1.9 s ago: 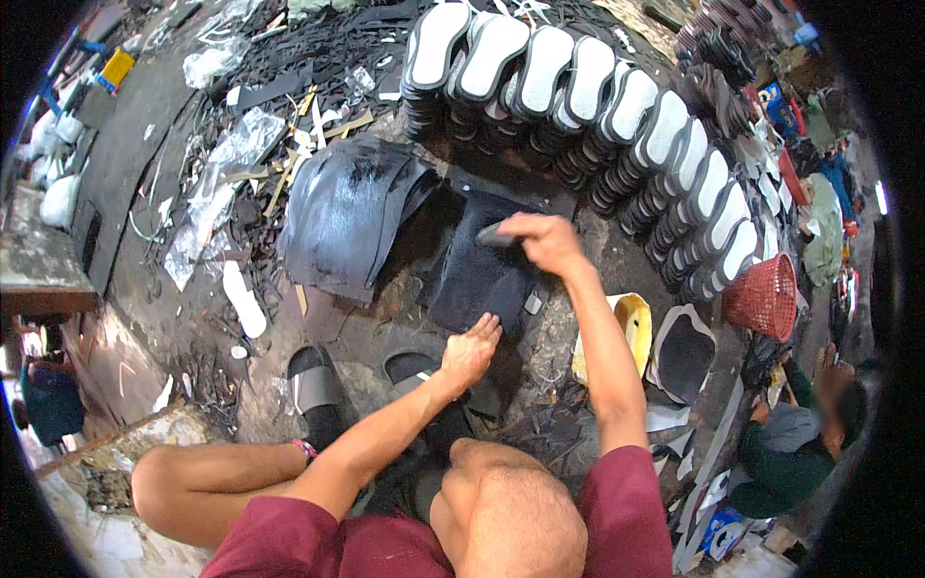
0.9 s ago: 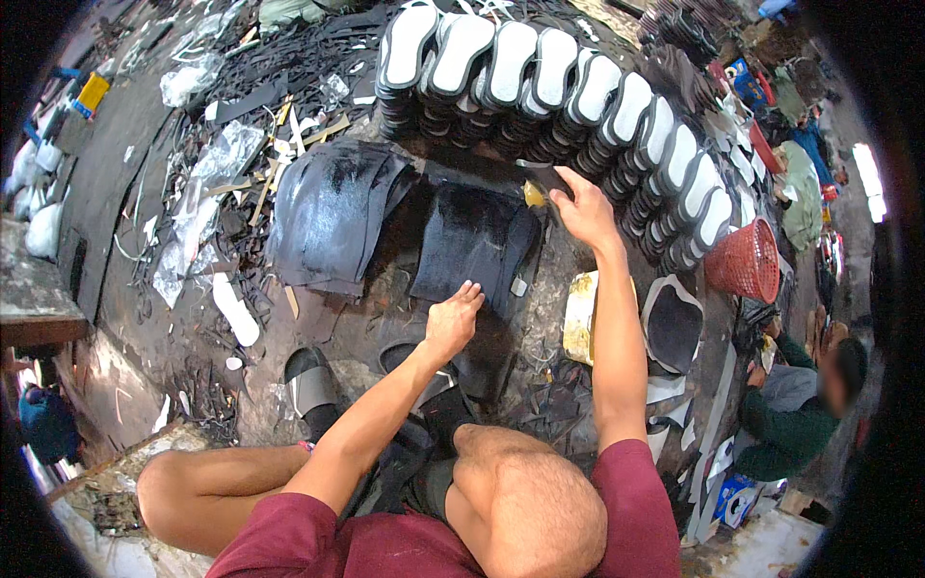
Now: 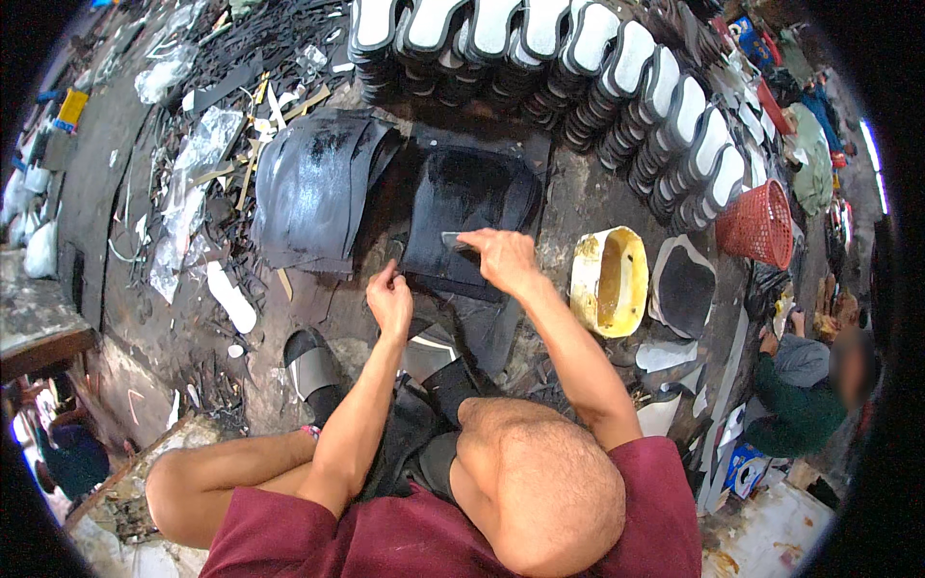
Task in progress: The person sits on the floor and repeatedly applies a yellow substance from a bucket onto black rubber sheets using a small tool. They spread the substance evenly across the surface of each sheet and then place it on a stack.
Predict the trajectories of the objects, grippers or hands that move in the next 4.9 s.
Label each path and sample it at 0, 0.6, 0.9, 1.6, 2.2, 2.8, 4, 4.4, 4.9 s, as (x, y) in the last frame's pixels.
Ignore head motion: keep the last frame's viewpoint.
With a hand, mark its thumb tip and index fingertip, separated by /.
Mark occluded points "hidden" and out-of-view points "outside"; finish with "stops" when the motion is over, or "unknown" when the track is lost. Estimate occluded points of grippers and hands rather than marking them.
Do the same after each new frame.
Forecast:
small dark glue scraper: (457, 240) (482, 279) (482, 289) (535, 176) (524, 181) (400, 231) (496, 162) (465, 256) (601, 229)
black rubber sheet: (468, 217) (475, 211) (340, 155) (318, 190) stops
left hand: (397, 278)/(393, 261) (443, 260)/(423, 252) (300, 224)/(269, 216) (466, 294)/(478, 270) (462, 288)/(477, 263) (473, 307)/(483, 278) (478, 305)/(493, 279) (450, 310)/(466, 290) (459, 286)/(472, 259)
right hand: (483, 250)/(464, 239) (477, 308)/(460, 296) (514, 306)/(493, 284) (537, 186)/(549, 166) (524, 190)/(535, 174) (442, 224)/(422, 223) (508, 179)/(492, 170) (490, 261)/(473, 250) (600, 251)/(605, 238)

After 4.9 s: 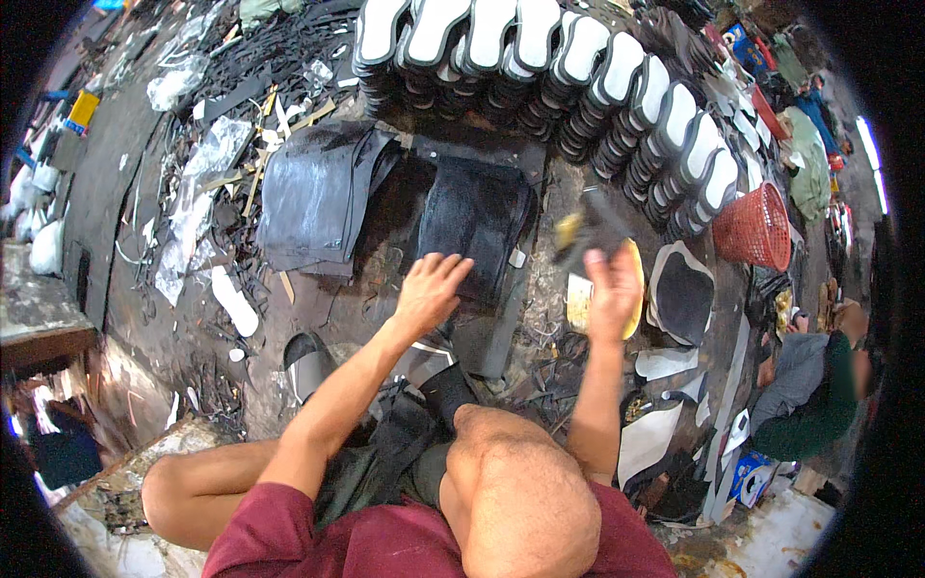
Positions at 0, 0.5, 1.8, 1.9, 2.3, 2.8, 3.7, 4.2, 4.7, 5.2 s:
small dark glue scraper: (593, 231) (456, 290) (472, 171) (481, 161) (474, 178) (494, 279) (494, 284) (625, 294) (662, 319) (668, 244)
black rubber sheet: (471, 227) (479, 205) (321, 199) stops
left hand: (456, 293)/(468, 266) (461, 188)/(462, 183) (459, 305)/(449, 304) (460, 286)/(461, 306) (443, 271)/(453, 300) (444, 261)/(399, 228) (426, 241)/(388, 230) (426, 268)/(405, 237) (437, 294)/(456, 275) (448, 297)/(461, 275)
right hand: (592, 253)/(596, 241) (466, 297)/(461, 271) (487, 167)/(489, 168) (491, 146)/(489, 147) (478, 168)/(486, 157) (505, 278)/(514, 279) (506, 278)/(510, 277) (633, 289)/(644, 279) (669, 323)/(678, 310) (672, 262)/(682, 245)

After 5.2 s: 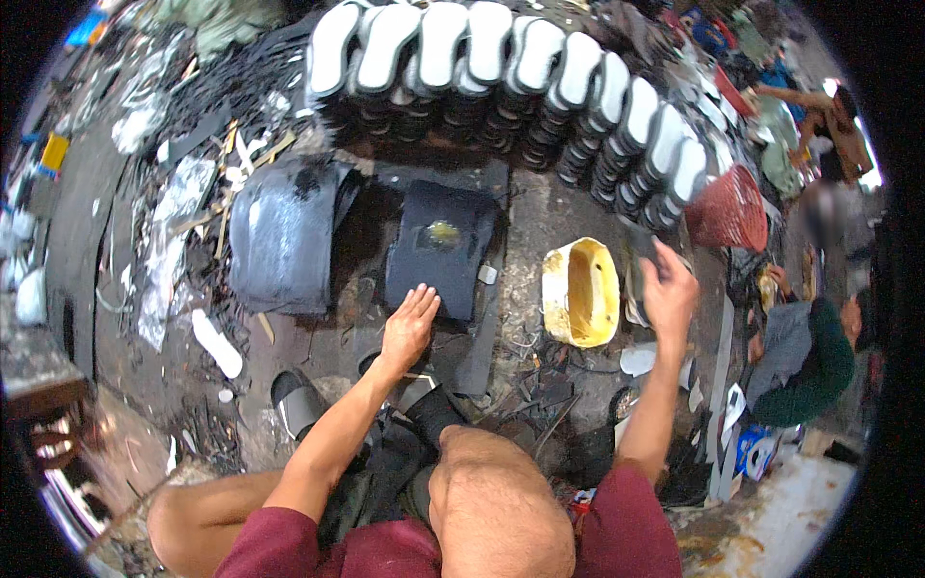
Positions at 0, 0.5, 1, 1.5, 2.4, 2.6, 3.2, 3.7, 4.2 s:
small dark glue scraper: (640, 243) (480, 222) (365, 309) (387, 291) (477, 225) (472, 233) (437, 276) (522, 266) (573, 272)
left hand: (425, 319)/(436, 297) (432, 326)/(440, 303) (444, 322)/(445, 302) (467, 352)/(470, 333) (450, 334)/(463, 313) (446, 329)/(459, 307) (407, 329)/(412, 311) (424, 320)/(435, 287) (438, 312)/(447, 284)
right hand: (646, 261)/(655, 242) (474, 227)/(485, 210) (390, 286)/(369, 288) (413, 292)/(394, 284) (502, 223)/(481, 217) (483, 257)/(473, 238) (457, 273)/(436, 271) (525, 284)/(528, 257) (574, 283)/(585, 263)

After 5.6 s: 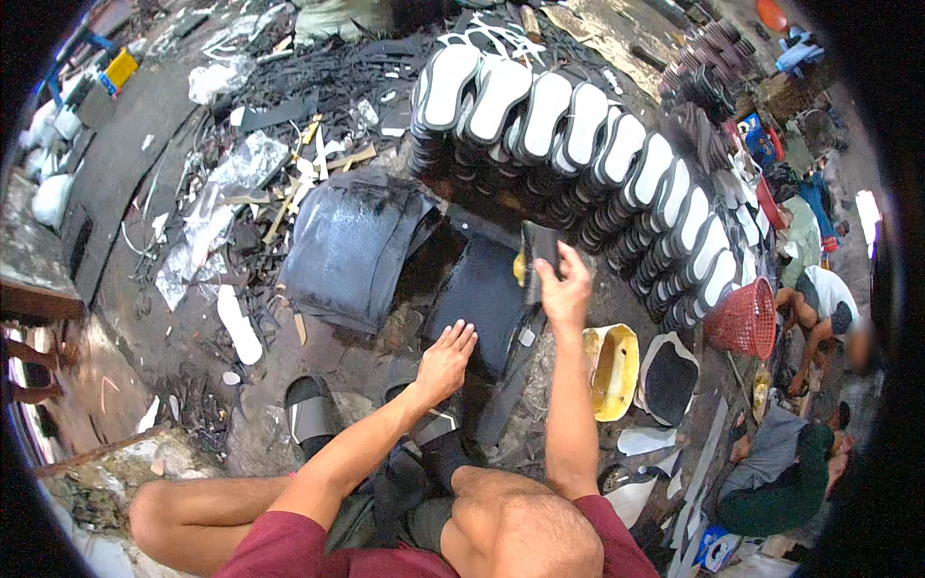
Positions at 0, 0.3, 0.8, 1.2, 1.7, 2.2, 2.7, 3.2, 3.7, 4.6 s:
small dark glue scraper: (539, 260) (521, 270) (475, 243) (417, 342) (510, 251) (500, 288) (471, 340) (590, 333) (592, 345) (595, 345)
black rubber sheet: (480, 301) (480, 301) (480, 301) (480, 301) (480, 301) (480, 301) (480, 301) (480, 301) (488, 302) (464, 157)
left hand: (461, 363)/(478, 336) (460, 373)/(470, 349) (470, 364)/(480, 337) (499, 418)/(502, 405) (479, 379)/(495, 361) (473, 379)/(488, 362) (449, 379)/(466, 365) (446, 360)/(459, 331) (457, 356)/(458, 336) (432, 178)/(443, 165)
right hand: (548, 266)/(561, 246) (513, 278)/(525, 260) (483, 264)/(468, 255) (450, 348)/(434, 337) (534, 269)/(528, 253) (534, 283)/(513, 277) (490, 340)/(475, 330) (581, 348)/(588, 330) (594, 354)/(604, 342) (596, 352)/(605, 340)

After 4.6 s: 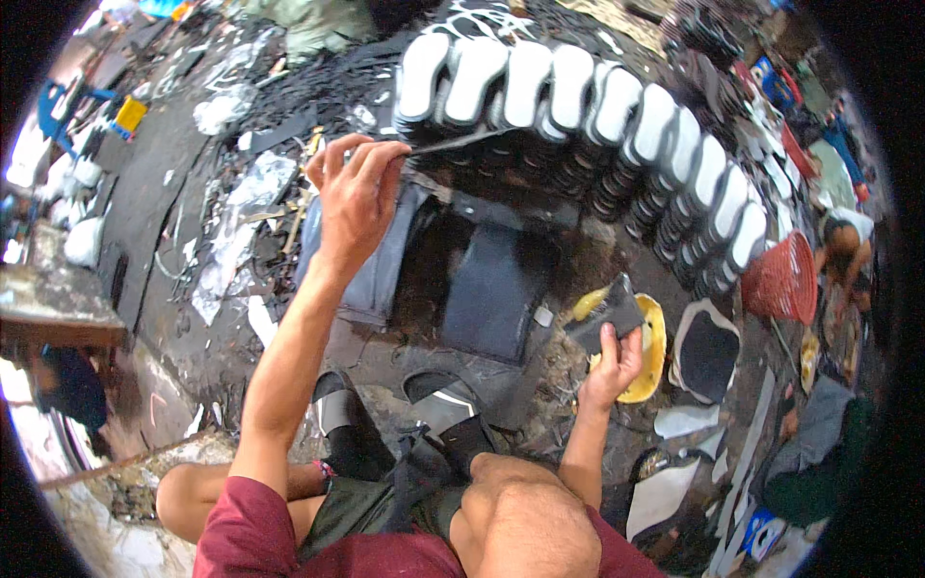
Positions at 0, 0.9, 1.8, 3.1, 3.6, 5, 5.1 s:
small dark glue scraper: (604, 316) (439, 240) (352, 389) (524, 250) (453, 259) (540, 255) (533, 265)
black rubber sheet: (451, 142) (353, 249) stops
left hand: (397, 168)/(402, 154) (482, 359)/(489, 337) (489, 357)/(490, 328) (478, 362)/(497, 338) (483, 356)/(500, 325) (495, 371)/(506, 351) (496, 371)/(506, 350)
right hand: (606, 324)/(615, 310) (461, 254)/(452, 239) (381, 360)/(356, 348) (520, 256)/(526, 239) (473, 272)/(455, 266) (553, 271)/(535, 264) (557, 271)/(541, 263)

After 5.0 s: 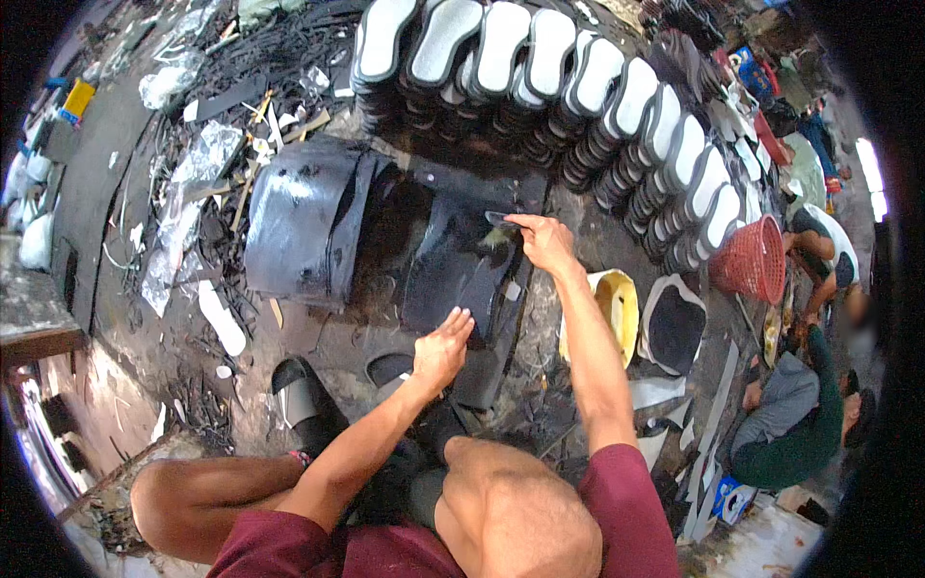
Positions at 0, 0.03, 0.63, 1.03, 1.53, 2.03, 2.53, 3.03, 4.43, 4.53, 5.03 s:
small dark glue scraper: (502, 221) (495, 231) (435, 297) (462, 318) (496, 316) (489, 198) (481, 204) (453, 191) (491, 208) (477, 227) (445, 318)
black rubber sheet: (460, 266) (460, 266) (460, 266) (462, 243) (294, 212) (297, 219) stops
left hand: (459, 342)/(468, 321) (459, 342)/(469, 321) (386, 302)/(377, 287) (433, 293)/(416, 281) (250, 268)/(216, 261) (438, 332)/(452, 306) (441, 338)/(455, 311) (444, 321)/(460, 291) (452, 333)/(466, 309) (455, 339)/(468, 312) (383, 312)/(384, 292)
right hand: (516, 237)/(497, 230) (520, 237)/(503, 228) (464, 303)/(444, 295) (475, 336)/(456, 326) (516, 339)/(510, 314) (504, 210)/(499, 187) (479, 212)/(488, 192) (470, 198)/(461, 187) (507, 220)/(490, 211) (501, 236)/(487, 223) (478, 326)/(466, 312)

